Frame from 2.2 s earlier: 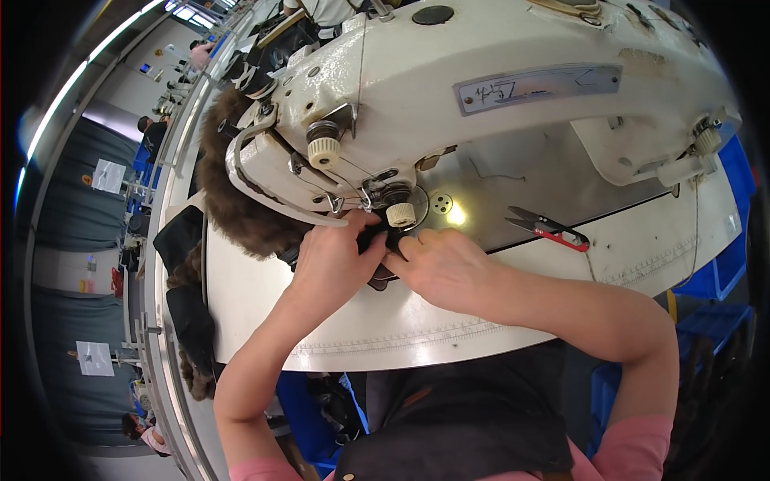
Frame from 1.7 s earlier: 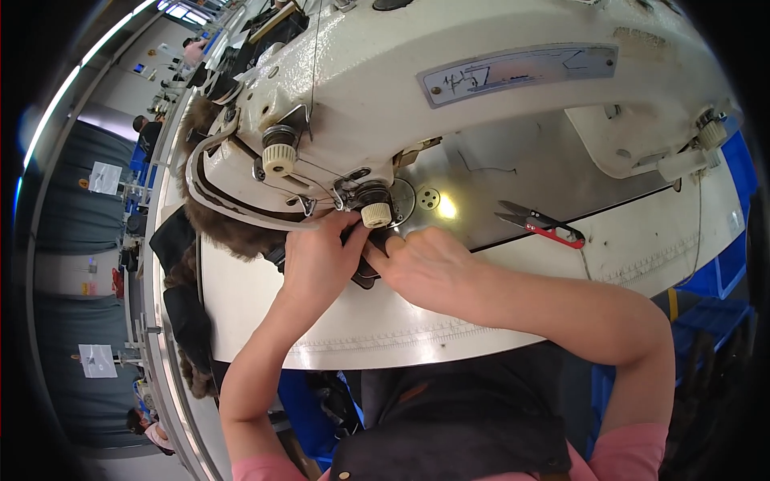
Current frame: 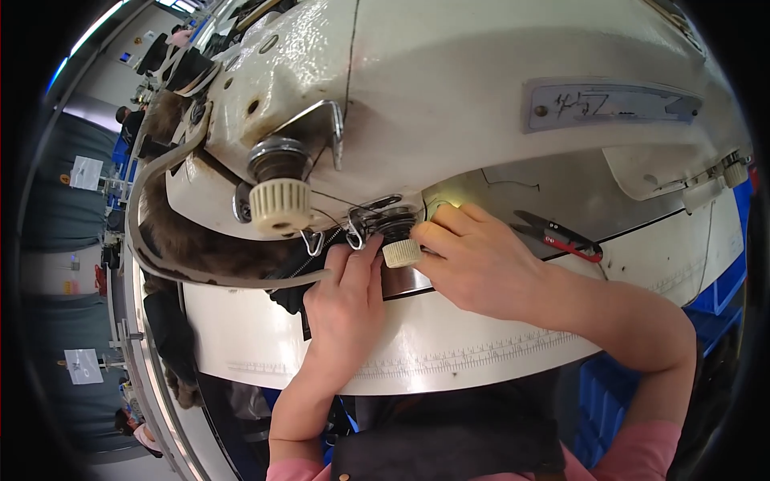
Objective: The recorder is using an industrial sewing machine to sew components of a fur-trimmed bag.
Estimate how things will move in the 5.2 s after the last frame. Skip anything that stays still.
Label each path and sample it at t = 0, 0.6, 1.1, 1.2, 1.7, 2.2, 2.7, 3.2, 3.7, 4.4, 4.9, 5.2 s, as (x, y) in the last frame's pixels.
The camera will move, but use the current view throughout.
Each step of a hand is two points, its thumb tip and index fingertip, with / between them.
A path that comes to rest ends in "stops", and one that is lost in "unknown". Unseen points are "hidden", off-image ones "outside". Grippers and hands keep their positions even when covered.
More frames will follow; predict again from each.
brown fur-trimmed bag with black lining: (217, 250) (210, 241) (215, 239) (215, 239) (214, 240) (215, 241) (219, 241) (224, 240) (225, 230) (261, 209) (267, 197) (262, 195)
left hand: (380, 259)/(378, 239) (360, 249)/(360, 236) (369, 250)/(364, 234) (366, 247)/(364, 231) (364, 252)/(359, 228) (371, 240)/(361, 233) (366, 247)/(361, 233) (372, 250)/(379, 233) (385, 272)/(395, 239) (405, 282)/(406, 251) (408, 269)/(410, 233) (406, 264)/(406, 228)
right hand: (438, 272)/(419, 253) (428, 270)/(406, 247) (420, 262)/(413, 248) (420, 262)/(414, 250) (419, 263)/(415, 251) (414, 259)/(400, 244) (420, 260)/(401, 248) (416, 257)/(411, 245) (435, 273)/(427, 269) (462, 245)/(465, 240) (456, 241)/(458, 237) (450, 242)/(437, 227)

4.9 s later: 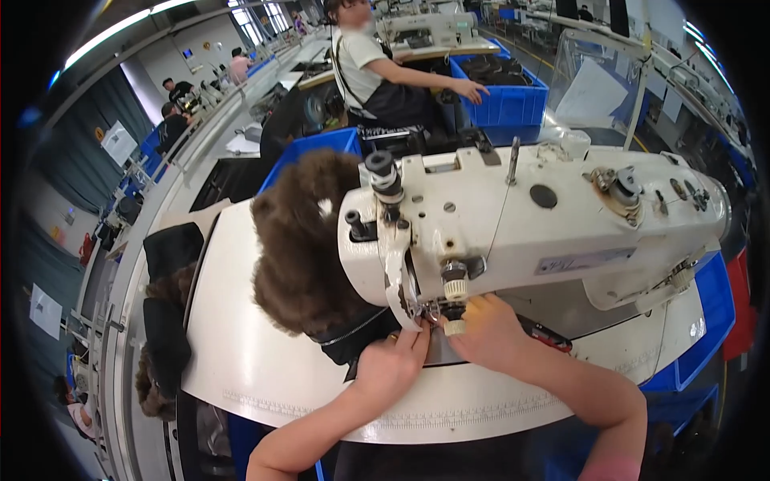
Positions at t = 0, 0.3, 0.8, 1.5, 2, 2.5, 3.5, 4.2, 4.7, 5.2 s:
brown fur-trimmed bag with black lining: (310, 262) (305, 258) (302, 254) (307, 253) (321, 253) (322, 250) (331, 242) (341, 237) (346, 224) (330, 228)
left hand: (415, 350)/(423, 321) (413, 346)/(420, 318) (408, 346)/(414, 327) (412, 339)/(419, 312) (421, 334)/(428, 318) (412, 348)/(419, 335) (369, 371)/(371, 361) (381, 319)/(353, 302) (374, 300)/(352, 285) (363, 313)/(332, 297)
right hand: (457, 334)/(460, 330) (452, 334)/(444, 321) (450, 334)/(440, 323) (450, 329)/(440, 315) (449, 324)/(432, 310) (425, 318)/(426, 311) (419, 320)/(411, 308) (402, 310)/(408, 302) (397, 305)/(404, 297) (387, 315)/(397, 304)

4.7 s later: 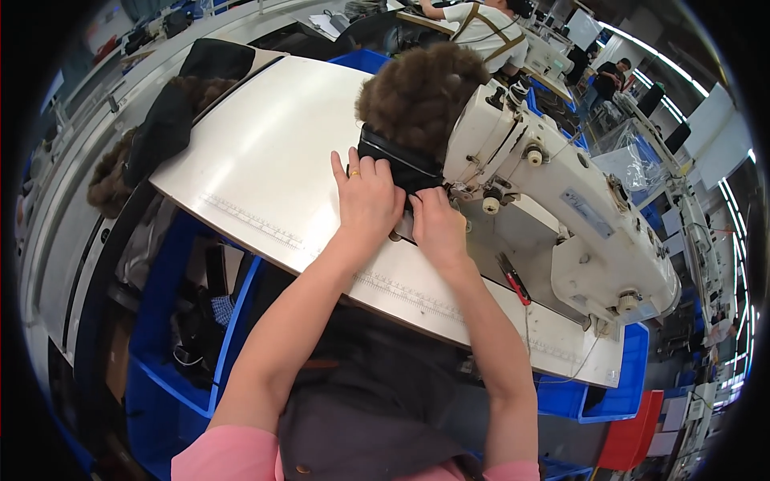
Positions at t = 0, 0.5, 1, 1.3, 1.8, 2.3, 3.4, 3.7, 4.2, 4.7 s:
brown fur-trimmed bag with black lining: (415, 118) (398, 114) (395, 125) (402, 125) (400, 123) (406, 119) (392, 127) (393, 129) (392, 130) (382, 119)
left hand: (391, 189)/(383, 167) (375, 194)/(363, 164) (387, 202)/(383, 189) (393, 198)/(382, 195) (384, 197)/(381, 177) (382, 188)/(376, 178) (379, 211)/(359, 207) (382, 215)/(362, 209) (367, 223)/(355, 219) (399, 226)/(404, 217)
right hand: (412, 200)/(421, 199) (393, 208)/(408, 203) (423, 231)/(431, 222) (418, 223)/(427, 210) (414, 239)/(416, 236) (412, 220)/(419, 204) (426, 243)/(428, 230) (419, 225)/(422, 213) (432, 236)/(435, 240) (434, 240)/(434, 230)

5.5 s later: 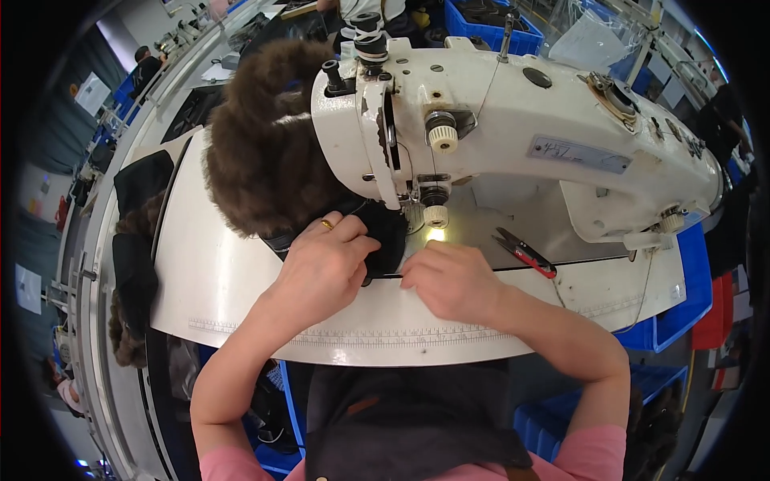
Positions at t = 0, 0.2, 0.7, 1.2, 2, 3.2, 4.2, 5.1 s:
brown fur-trimmed bag with black lining: (277, 162) (275, 157) (275, 156) (262, 155) (254, 153) (258, 183) (270, 183) (260, 165)
left hand: (352, 260)/(375, 250) (360, 257)/(371, 243) (374, 255)/(375, 238) (374, 262)/(356, 257) (357, 240)/(353, 228) (380, 284)/(386, 262) (391, 291)/(399, 264) (378, 264)/(385, 238)
right hand: (422, 284)/(410, 282) (435, 244)/(424, 237) (402, 253)/(401, 245) (410, 271)/(400, 256) (400, 287)/(384, 261) (388, 347)/(387, 326) (433, 262)/(416, 250) (401, 246)/(392, 234)

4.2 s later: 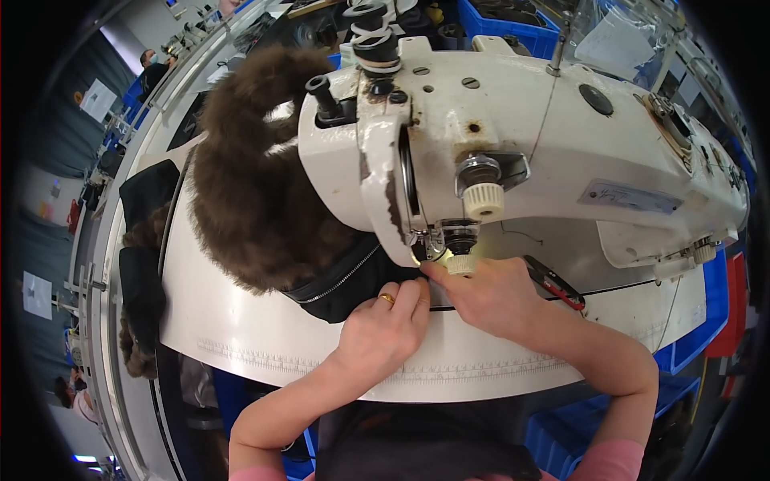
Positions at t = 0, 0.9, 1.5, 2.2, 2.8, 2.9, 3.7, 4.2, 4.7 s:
brown fur-trimmed bag with black lining: (274, 202) (262, 183) (258, 222) (263, 203) (260, 245) (251, 253) (247, 236) (244, 230) (245, 230)
left hand: (407, 317)/(416, 289) (394, 291)/(401, 266) (340, 321)/(351, 300) (349, 317)/(355, 303) (377, 326)/(378, 324) (370, 314)/(372, 312) (380, 293)/(378, 277) (376, 283)/(368, 270) (367, 276)/(377, 261)
right hand: (453, 286)/(434, 273) (419, 267)/(409, 254) (420, 265)/(419, 256) (397, 282)/(390, 271) (409, 294)/(409, 282) (404, 297)/(404, 285) (428, 282)/(418, 268) (415, 281)/(421, 264) (410, 279)/(411, 264)

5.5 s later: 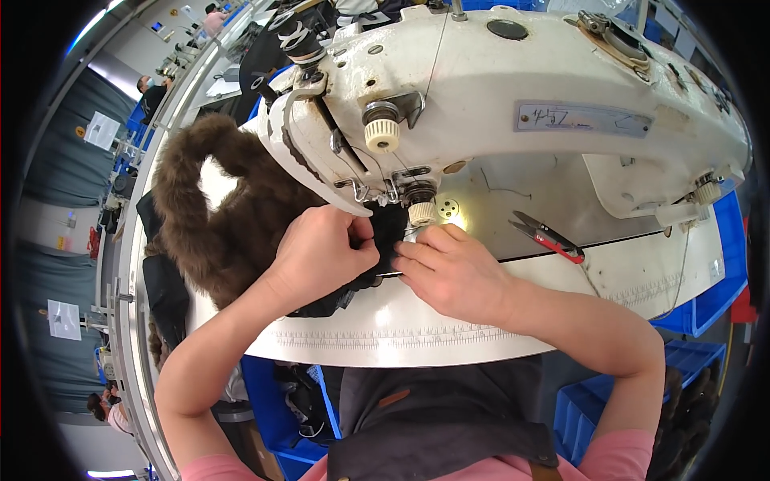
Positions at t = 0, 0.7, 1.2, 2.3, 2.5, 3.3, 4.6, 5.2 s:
brown fur-trimmed bag with black lining: (247, 219) (247, 214) (252, 205) (260, 209) (254, 204) (247, 186) (261, 200) (294, 162)
left hand: (368, 251)/(358, 252) (372, 235)/(368, 228) (386, 256)/(383, 253) (415, 267)/(410, 245) (411, 255)/(405, 239) (387, 266)/(393, 243) (355, 309)/(369, 291) (373, 259)/(344, 246)
right hand: (416, 281)/(406, 263) (402, 277)/(389, 250) (404, 287)/(403, 272) (436, 255)/(415, 233) (439, 254)/(429, 232) (407, 241)/(401, 227) (387, 250)/(382, 242) (389, 244)/(388, 235)

